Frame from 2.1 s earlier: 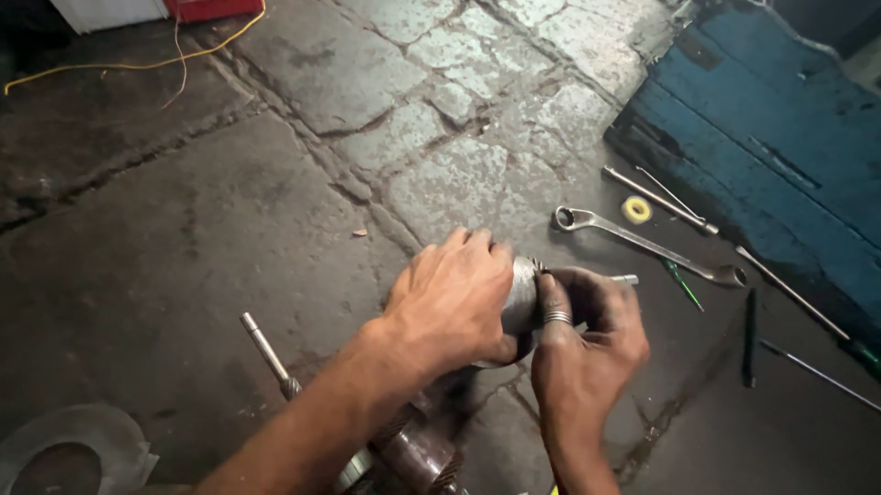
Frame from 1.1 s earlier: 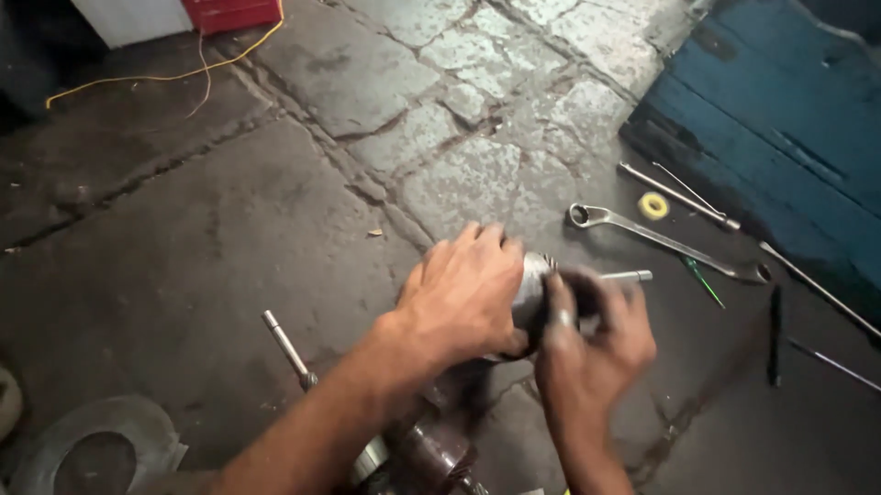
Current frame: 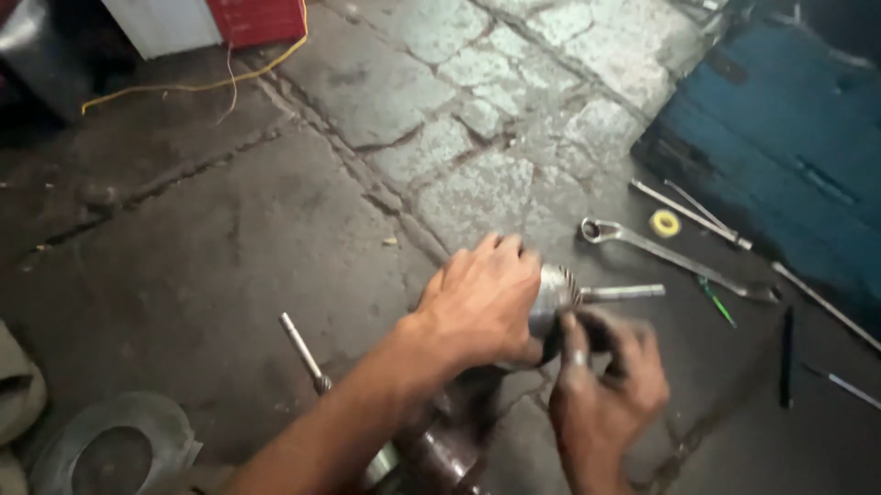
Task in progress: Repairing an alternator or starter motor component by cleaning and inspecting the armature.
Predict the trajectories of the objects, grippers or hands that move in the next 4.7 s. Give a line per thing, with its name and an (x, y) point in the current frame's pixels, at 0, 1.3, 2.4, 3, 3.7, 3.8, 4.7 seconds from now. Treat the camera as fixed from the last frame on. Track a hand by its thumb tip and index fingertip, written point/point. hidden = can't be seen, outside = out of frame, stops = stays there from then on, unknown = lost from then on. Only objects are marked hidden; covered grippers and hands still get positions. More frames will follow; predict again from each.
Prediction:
small dark piece of sandpaper: (562, 325) (562, 307) (564, 312) (563, 299) (575, 292) (570, 297) (559, 275)
left hand: (525, 349)/(515, 282) (529, 353)/(518, 281) (523, 357)/(518, 281) (527, 351)/(525, 287) (524, 330)/(553, 258) (534, 340)/(542, 266) (524, 349)/(518, 276)
right hand: (566, 315)/(577, 302) (571, 298)/(583, 284) (564, 299)/(577, 284) (574, 291)/(587, 277) (579, 289)/(590, 276) (579, 291)/(590, 279) (568, 275)/(581, 265)

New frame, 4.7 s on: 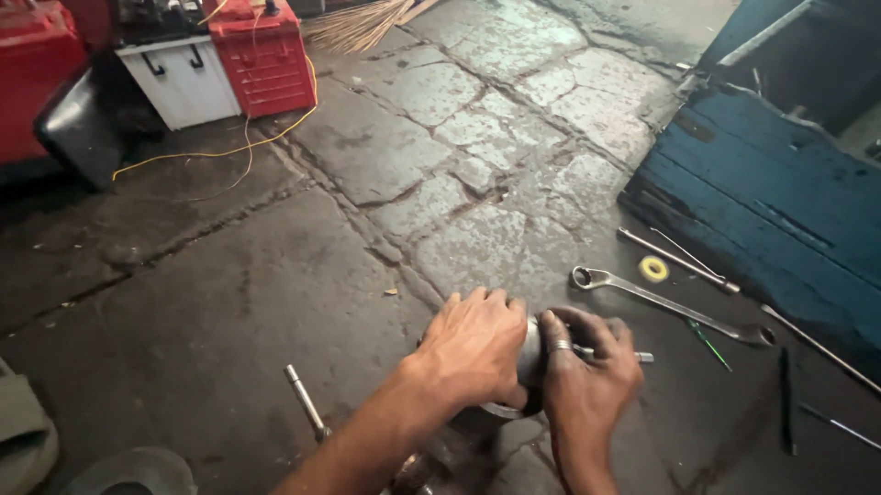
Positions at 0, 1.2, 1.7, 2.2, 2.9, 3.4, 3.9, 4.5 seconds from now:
small dark piece of sandpaper: (546, 327) (554, 340) (542, 318) (546, 320) (560, 364) (559, 358) (552, 352) (537, 317)
right hand: (554, 327)/(566, 318) (557, 334)/(572, 323) (553, 316)/(564, 306) (553, 320)/(565, 310) (560, 358)/(574, 344) (561, 352)/(575, 339) (555, 347)/(571, 335) (545, 322)/(556, 310)

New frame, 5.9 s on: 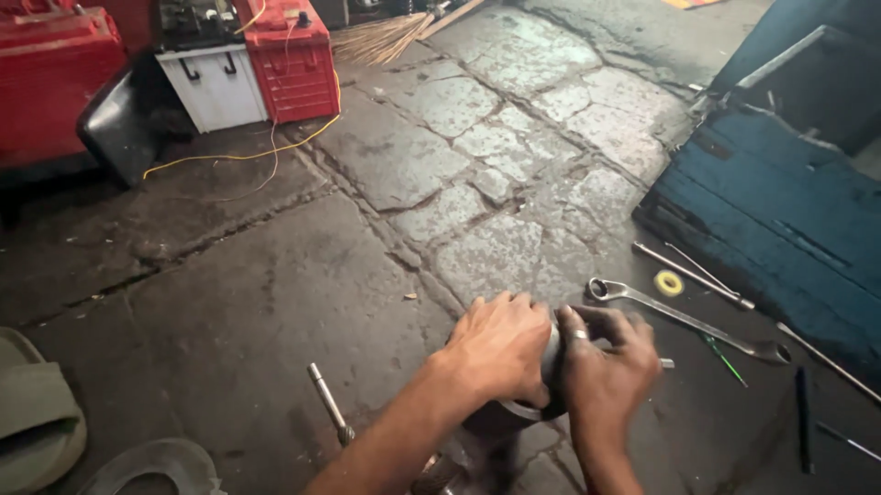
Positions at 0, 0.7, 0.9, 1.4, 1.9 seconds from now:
small dark piece of sandpaper: (563, 322) (577, 362) (565, 345) (559, 326) hidden
right hand: (574, 319)/(588, 312) (575, 352)/(591, 349) (573, 337)/(590, 335) (568, 322)/(583, 322) (671, 383)/(648, 365)

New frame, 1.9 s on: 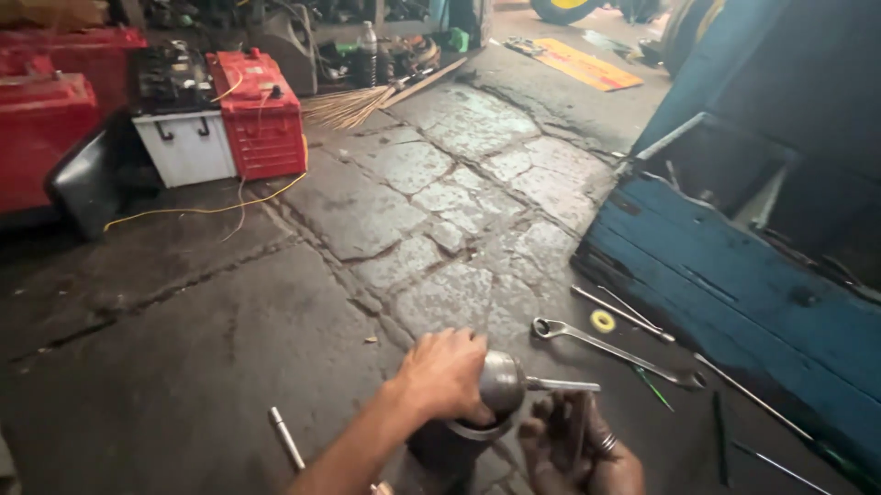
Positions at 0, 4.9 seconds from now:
steel motor armature with shaft: (493, 381) (501, 363)
left hand: (486, 421)/(474, 356) (476, 362)/(480, 337)

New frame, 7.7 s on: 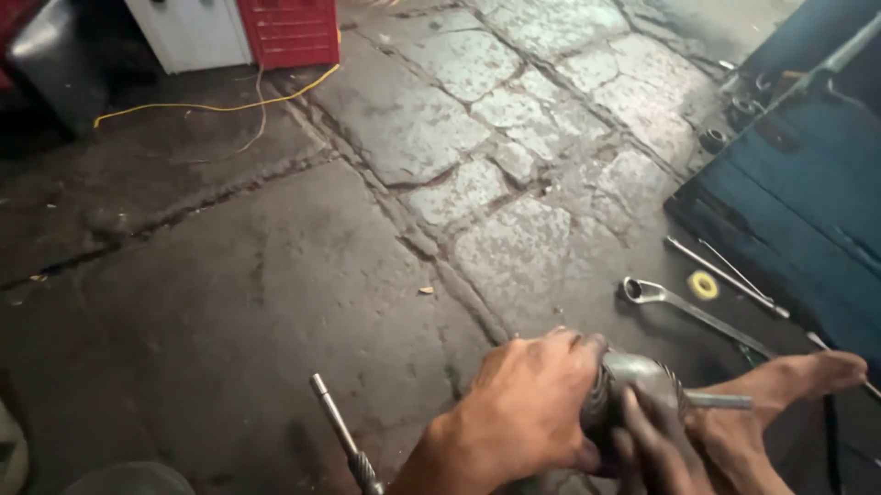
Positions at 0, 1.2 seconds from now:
right hand: (663, 456)/(668, 419) (648, 449)/(648, 399)

